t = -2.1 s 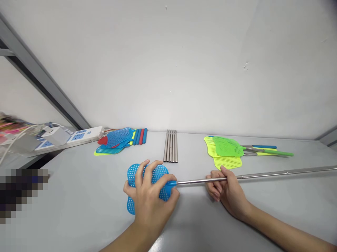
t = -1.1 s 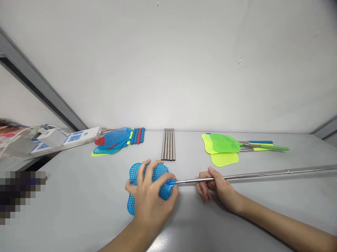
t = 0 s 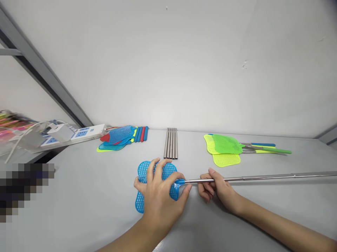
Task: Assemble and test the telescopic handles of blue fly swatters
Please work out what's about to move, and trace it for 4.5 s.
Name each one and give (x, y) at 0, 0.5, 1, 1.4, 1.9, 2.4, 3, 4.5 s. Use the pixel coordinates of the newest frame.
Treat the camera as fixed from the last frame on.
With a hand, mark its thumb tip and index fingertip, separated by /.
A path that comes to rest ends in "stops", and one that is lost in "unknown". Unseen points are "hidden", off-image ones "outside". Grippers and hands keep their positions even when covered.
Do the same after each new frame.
blue fly swatter with telescopic metal handle: (198, 181) (199, 181) (198, 181) (198, 175) (193, 171) (194, 172) (194, 174) (197, 176)
left hand: (184, 182)/(183, 181) (181, 183)/(184, 183) (183, 183)/(185, 181) (175, 175)/(180, 173) (165, 166)/(168, 168) (167, 169)/(170, 171) (152, 151)/(148, 155) (161, 156)/(154, 164)
right hand: (207, 169)/(213, 194) (206, 169)/(214, 194) (203, 171)/(210, 198) (209, 168)/(219, 187) (208, 167)/(217, 188) (206, 167)/(217, 189) (211, 164)/(221, 186) (212, 166)/(222, 189)

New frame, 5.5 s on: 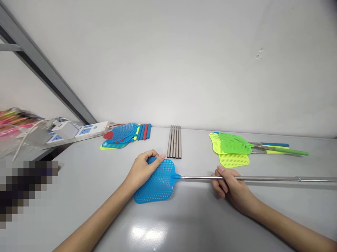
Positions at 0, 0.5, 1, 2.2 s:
blue fly swatter with telescopic metal handle: (204, 178) (204, 179) (198, 169) (202, 181)
left hand: (165, 154)/(160, 162) (180, 178)/(181, 169) (170, 167)/(171, 171) (176, 182)/(173, 196)
right hand: (217, 167)/(227, 192) (211, 168)/(223, 193) (231, 157)/(239, 180) (224, 165)/(234, 190)

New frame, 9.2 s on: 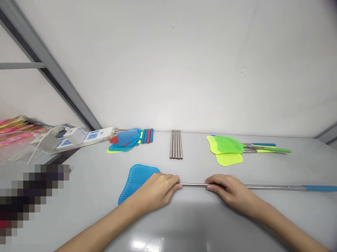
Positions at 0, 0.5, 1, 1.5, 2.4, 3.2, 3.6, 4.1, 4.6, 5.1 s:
blue fly swatter with telescopic metal handle: (197, 185) (199, 194) (200, 201) (199, 199) (199, 192) (200, 198) (202, 201) (201, 199) (200, 194) (200, 193)
left hand: (180, 185)/(175, 191) (183, 196)/(176, 203) (184, 202)/(180, 207) (186, 200)/(180, 207) (182, 192)/(176, 199) (184, 200)/(175, 205) (187, 202)/(178, 207) (187, 200)/(179, 205) (185, 195)/(178, 202) (184, 194)/(180, 200)
right hand: (209, 185)/(207, 190) (210, 194)/(213, 206) (210, 201)/(214, 216) (211, 201)/(215, 214) (215, 195)/(223, 205) (216, 196)/(229, 210) (215, 199)/(228, 215) (214, 197)/(224, 216) (213, 194)/(220, 208) (214, 197)/(216, 202)

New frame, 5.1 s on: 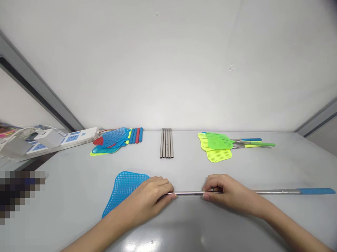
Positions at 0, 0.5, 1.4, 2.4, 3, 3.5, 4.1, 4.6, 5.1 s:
blue fly swatter with telescopic metal handle: (191, 193) (191, 190) (190, 190) (192, 201) (194, 195) (188, 185) (191, 191) (191, 193) (193, 188)
left hand: (175, 195)/(171, 202) (173, 193)/(177, 193) (165, 192)/(160, 197) (170, 204)/(164, 212) (173, 199)/(163, 206) (162, 189)/(154, 197) (165, 196)/(157, 204) (166, 196)/(157, 205) (168, 191)/(168, 191)
right hand: (205, 195)/(207, 201) (205, 193)/(207, 200) (206, 190)/(214, 198) (206, 196)/(217, 214) (216, 197)/(222, 201) (221, 182)/(236, 188) (218, 189)/(227, 202) (217, 190)/(229, 205) (218, 187)/(227, 198)

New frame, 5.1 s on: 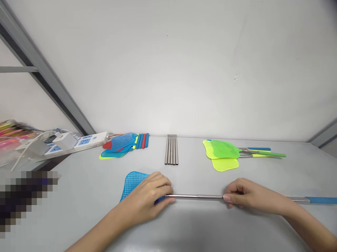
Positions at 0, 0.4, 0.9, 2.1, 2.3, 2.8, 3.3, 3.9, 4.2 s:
blue fly swatter with telescopic metal handle: (197, 197) (199, 184) (197, 190) (201, 192) (201, 191) (202, 194) (204, 200) (205, 193) (208, 187)
left hand: (173, 199)/(173, 198) (156, 164)/(151, 150) (153, 166)/(148, 164) (156, 164)/(150, 172) (156, 164)/(151, 169) (157, 165)/(152, 171) (158, 169)/(152, 174) (157, 165)/(153, 170) (159, 165)/(157, 168)
right hand: (224, 198)/(234, 210) (227, 192)/(236, 203) (221, 192)/(232, 207) (219, 199)/(230, 212) (219, 198)/(228, 210) (218, 199)/(234, 213) (218, 203)/(239, 222) (220, 200)/(224, 204) (222, 190)/(229, 196)

